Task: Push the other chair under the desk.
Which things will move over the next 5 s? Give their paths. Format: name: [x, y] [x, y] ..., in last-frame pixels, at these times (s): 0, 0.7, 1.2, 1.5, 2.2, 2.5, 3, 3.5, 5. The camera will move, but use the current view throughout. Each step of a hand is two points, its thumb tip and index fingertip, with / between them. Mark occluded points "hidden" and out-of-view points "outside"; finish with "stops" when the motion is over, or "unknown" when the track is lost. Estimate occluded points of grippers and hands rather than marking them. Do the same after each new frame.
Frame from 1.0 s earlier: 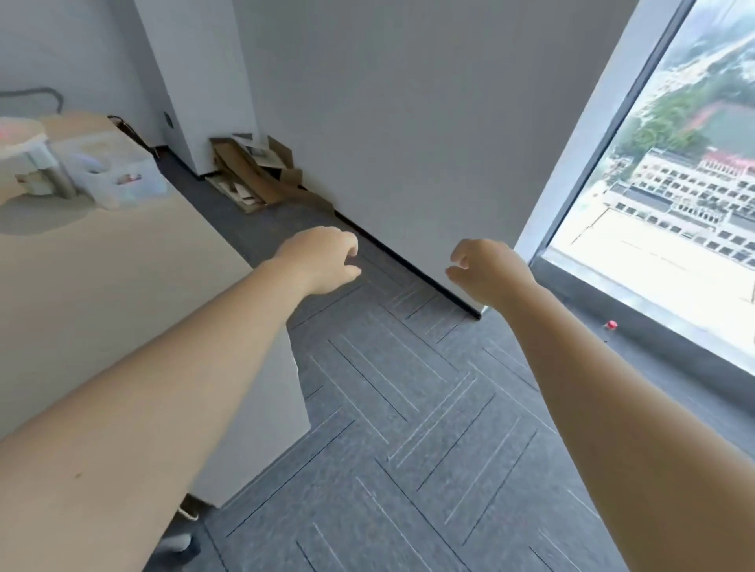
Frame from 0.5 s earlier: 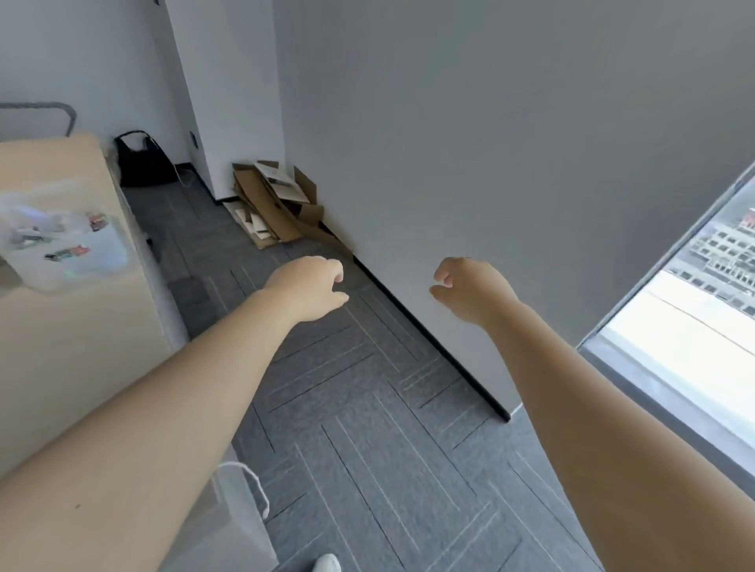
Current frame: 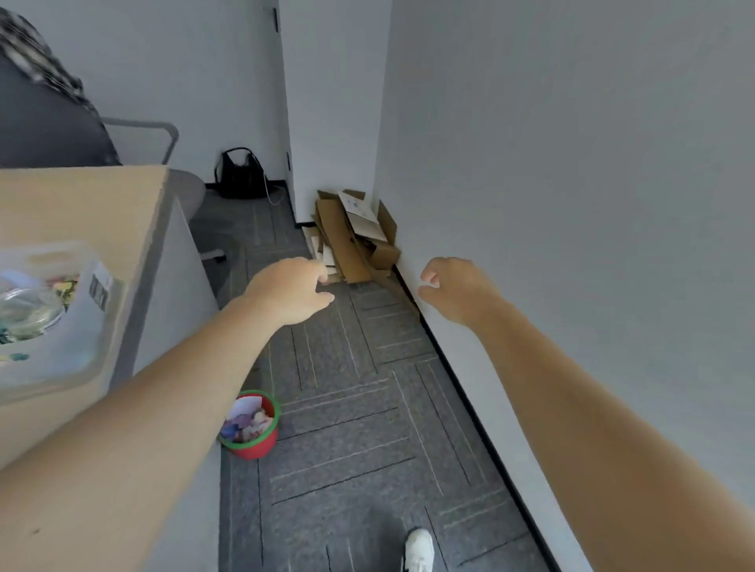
gray office chair draped with a plaid shirt: [83, 142] [83, 142] [83, 142] [83, 142] [81, 168] [77, 179] [95, 165] [127, 135] [101, 145]
left hand: [331, 291]/[322, 276] [271, 147]/[261, 147] [215, 104]/[208, 107] [197, 91]/[189, 95] [158, 113]/[136, 120] [159, 127]/[133, 128] [180, 133]/[165, 137] [143, 35]/[119, 34] [103, 44]/[75, 32]
right hand: [421, 284]/[421, 275] [325, 137]/[324, 141] [263, 94]/[262, 97] [236, 80]/[237, 84] [184, 105]/[185, 109] [174, 112]/[173, 116] [181, 98]/[176, 102] [165, 53]/[155, 52] [99, 44]/[78, 24]

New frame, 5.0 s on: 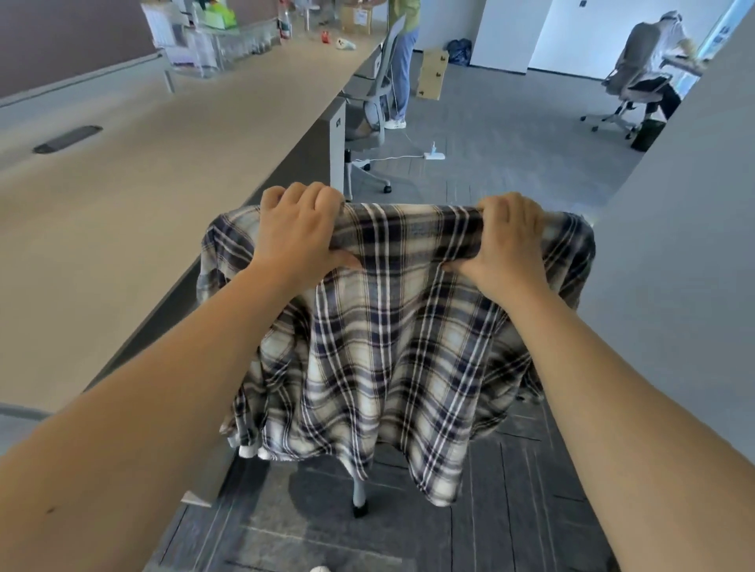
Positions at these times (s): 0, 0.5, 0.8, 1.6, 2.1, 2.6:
gray office chair draped with a plaid shirt: [389, 330] [396, 268] [402, 240] [373, 203] [342, 185] [310, 174]
left hand: [368, 259]/[332, 203] [383, 187]/[354, 151] [418, 162]/[389, 132] [415, 111]/[385, 98] [384, 92]/[359, 85] [346, 85]/[319, 74]
right hand: [442, 260]/[479, 212] [441, 192]/[463, 151] [457, 160]/[471, 125] [425, 107]/[423, 79] [385, 87]/[378, 66] [345, 85]/[342, 53]

